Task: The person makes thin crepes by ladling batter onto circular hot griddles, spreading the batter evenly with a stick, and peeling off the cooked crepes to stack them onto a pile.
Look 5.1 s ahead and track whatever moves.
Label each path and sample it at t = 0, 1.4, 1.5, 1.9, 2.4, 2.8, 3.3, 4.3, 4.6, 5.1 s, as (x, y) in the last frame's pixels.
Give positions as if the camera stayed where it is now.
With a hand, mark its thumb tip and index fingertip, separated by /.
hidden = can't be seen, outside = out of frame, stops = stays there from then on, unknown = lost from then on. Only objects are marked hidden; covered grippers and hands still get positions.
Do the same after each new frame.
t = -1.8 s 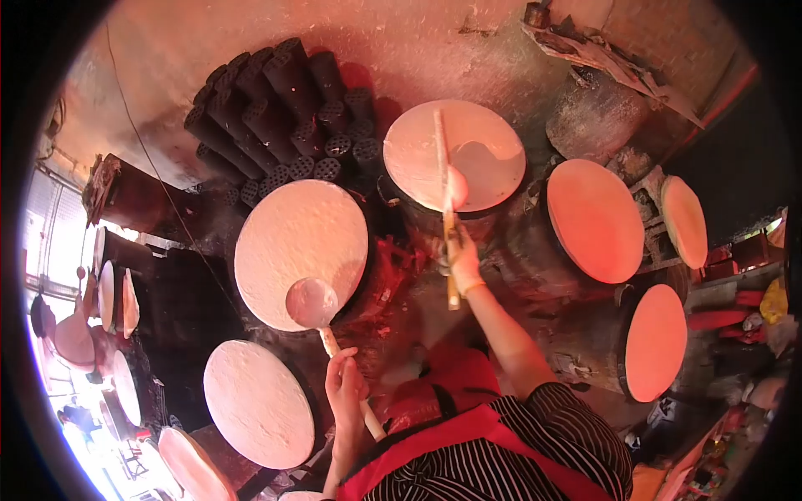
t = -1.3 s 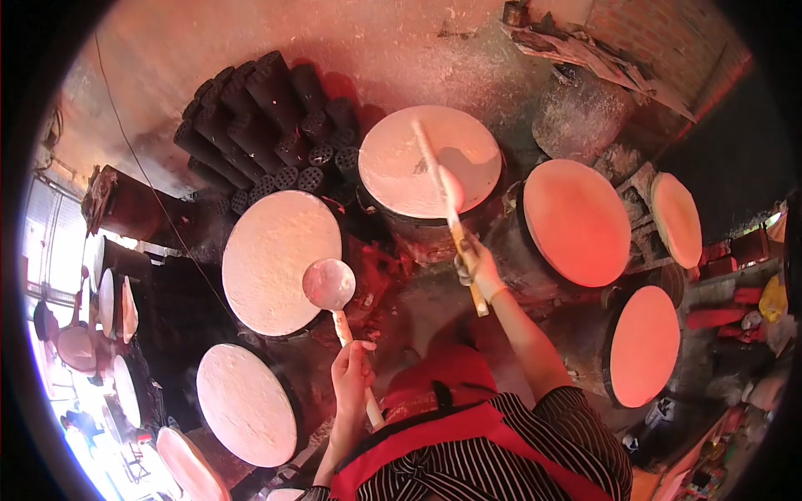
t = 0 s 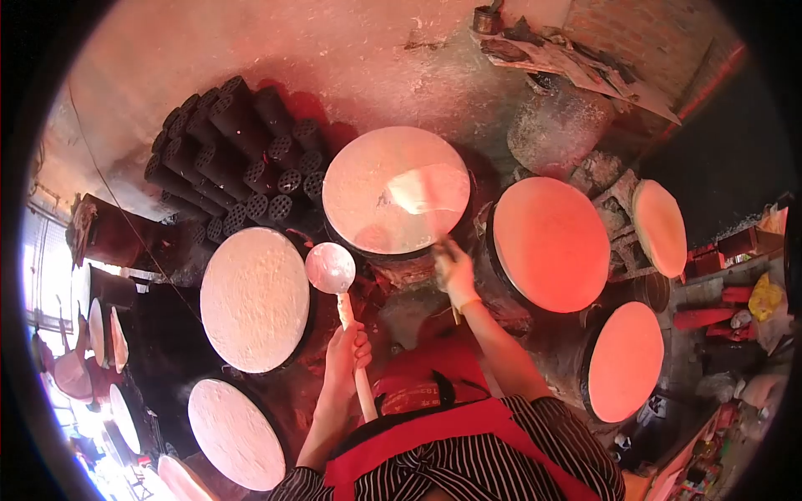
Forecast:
metal ladle with pale handle: (345, 307) (315, 271) (314, 296) (363, 363) (445, 343) (458, 286) (532, 304) outside outside outside
long flat wooden stick: (440, 244) (398, 272) (377, 270) (394, 283) (503, 261) (598, 139) (732, 257) outside outside outside
thin round crepe: (551, 244) (551, 244) (551, 244) (551, 244) (559, 243) (583, 200) (686, 204) (661, 229) stops
left hand: (355, 319)/(360, 322) (324, 273)/(321, 277) (325, 305)/(322, 310) (368, 370)/(366, 373) (443, 350)/(451, 349) (461, 292)/(464, 292) (530, 315)/(535, 314) outside outside outside
right hand: (436, 248)/(435, 237) (421, 303)/(424, 281) (418, 311)/(418, 289) (439, 330)/(439, 306) (555, 295)/(559, 282) (628, 178)/(628, 175) (717, 246)/(713, 247) outside outside outside

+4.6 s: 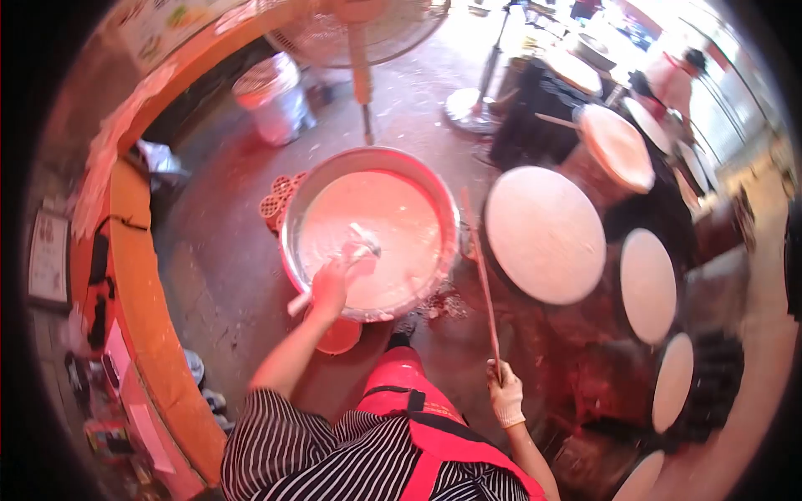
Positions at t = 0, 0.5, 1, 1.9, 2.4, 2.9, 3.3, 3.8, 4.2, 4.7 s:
metal ladle with pale handle: (338, 268) (379, 229) (346, 145) (618, 477) outside outside outside outside outside outside
long flat wooden stick: (484, 288) (387, 217) (413, 210) (584, 497) outside outside outside outside outside outside
left hand: (352, 270)/(354, 257) (372, 230)/(374, 233) (340, 135)/(352, 152) (612, 479)/(606, 475) outside outside outside outside outside outside
right hand: (493, 368)/(495, 357) (415, 263)/(412, 236) (472, 314)/(475, 276) outside outside outside outside outside outside outside

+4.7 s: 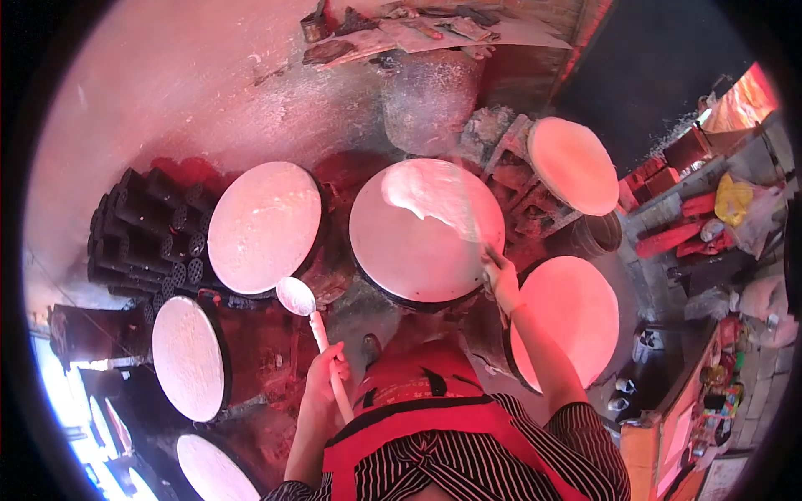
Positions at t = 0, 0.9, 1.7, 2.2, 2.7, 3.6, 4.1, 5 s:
metal ladle with pale handle: (318, 331) (362, 400) (296, 370) (245, 417) (273, 406) (365, 394) (381, 376) (377, 306)
long flat wooden stick: (477, 238) (467, 213) (474, 327) (349, 253) (359, 313) (485, 282) (474, 293) (477, 317)
left hand: (338, 341)/(335, 348) (391, 409)/(384, 394) (311, 392)/(315, 381) (266, 433)/(271, 423) (292, 426)/(296, 415) (389, 409)/(390, 401) (391, 392)/(393, 387) (386, 311)/(383, 314)
right hand: (486, 255)/(485, 243) (494, 241)/(483, 232) (463, 379)/(455, 365) (335, 270)/(344, 259) (356, 318)/(364, 302) (502, 311)/(497, 295) (474, 317)/(475, 305) (464, 362)/(468, 346)

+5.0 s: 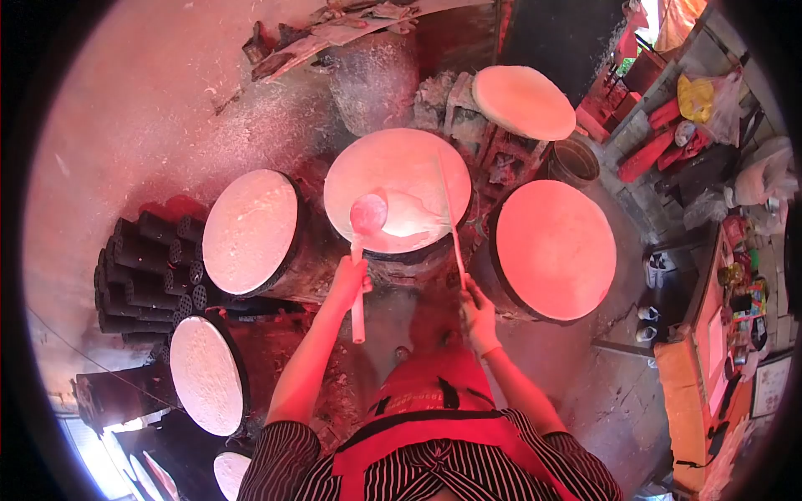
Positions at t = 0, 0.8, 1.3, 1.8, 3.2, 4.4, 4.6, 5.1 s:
metal ladle with pale handle: (357, 254) (309, 308) (417, 355) (550, 317) (418, 123) (624, 253) (624, 229) (569, 335)
long flat wooden stick: (455, 244) (437, 279) (555, 190) (600, 174) (484, 108) (638, 281) (639, 259) (620, 278)
thin round crepe: (555, 249) (555, 249) (555, 249) (547, 251) (523, 96) stops
left hand: (366, 257)/(364, 262) (315, 313)/(316, 316) (418, 365)/(423, 362) (558, 334)/(553, 331) (419, 131)/(427, 134) (626, 259)/(621, 257) (625, 238)/(619, 233) (575, 341)/(574, 343)
right hand: (455, 290)/(456, 276) (436, 307)/(439, 287) (566, 243)/(564, 238) (616, 206)/(616, 206) (528, 110)/(527, 101) (644, 329)/(648, 311) (636, 301)/(639, 284) (618, 297)/(614, 285)

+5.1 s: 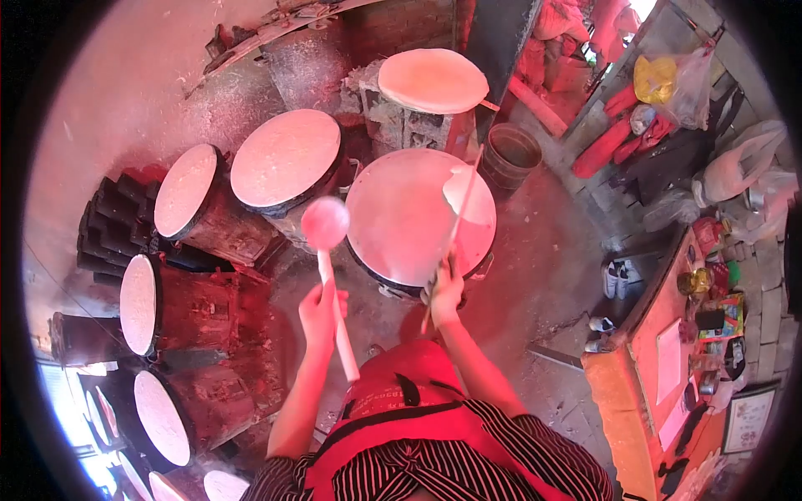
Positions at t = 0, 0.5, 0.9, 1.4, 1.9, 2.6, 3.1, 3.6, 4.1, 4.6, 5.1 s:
metal ladle with pale handle: (326, 269) (289, 353) (314, 364) (360, 380) (368, 390) (346, 367) (261, 398) (254, 413) (287, 403) (354, 387) (376, 375)
long flat wooden stick: (454, 235) (455, 241) (404, 238) (432, 228) (452, 222) (466, 249) (341, 242) (370, 295) (394, 293) (463, 297) (490, 247)
left hand: (331, 278)/(340, 284) (295, 348)/(299, 359) (312, 355)/(324, 362) (355, 369)/(368, 371) (367, 381)/(376, 384) (351, 364)/(356, 367) (270, 402)/(278, 403) (261, 416)/(269, 418) (293, 408)/(305, 412) (362, 393)/(372, 394) (384, 381)/(392, 377)
right hand: (445, 256)/(450, 246) (446, 267)/(453, 254) (423, 261)/(420, 248) (461, 251)/(452, 242) (504, 230)/(487, 225) (508, 276)/(498, 267) (342, 274)/(349, 259) (362, 309)/(371, 295) (395, 322)/(395, 310) (476, 329)/(468, 316) (500, 272)/(494, 261)

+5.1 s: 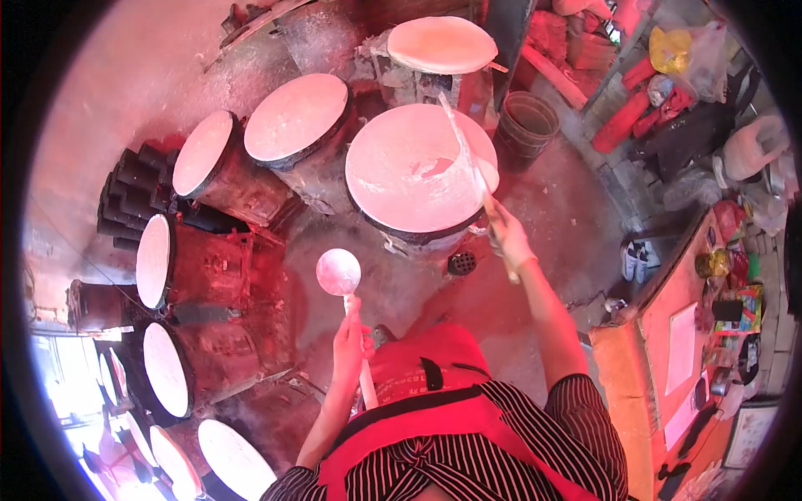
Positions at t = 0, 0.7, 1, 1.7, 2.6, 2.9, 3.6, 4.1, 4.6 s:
metal ladle with pale handle: (350, 307) (316, 287) (325, 281) (365, 211) (219, 328) (165, 350) (123, 323) (118, 316) (135, 356)
long flat wooden stick: (480, 188) (471, 212) (467, 195) (410, 226) (266, 252) (162, 255) (119, 240) (112, 226) (82, 277)
thin round crepe: (153, 261) (153, 261) (153, 261) (153, 261) (153, 261) (153, 261) (163, 260) (162, 259) (118, 271)
left hand: (355, 313)/(366, 311) (324, 303)/(323, 306) (331, 293)/(329, 297) (375, 214)/(378, 212) (223, 325)/(223, 330) (168, 346)/(169, 349) (124, 324)/(124, 319) (119, 318)/(119, 312) (136, 357)/(136, 352)
right hand: (490, 213)/(486, 203) (447, 237)/(452, 227) (457, 221)/(463, 212) (424, 257)/(425, 247) (314, 287)/(313, 266) (181, 264)/(188, 258) (134, 221)/(135, 219) (133, 223)/(136, 220) (92, 254)/(90, 252)

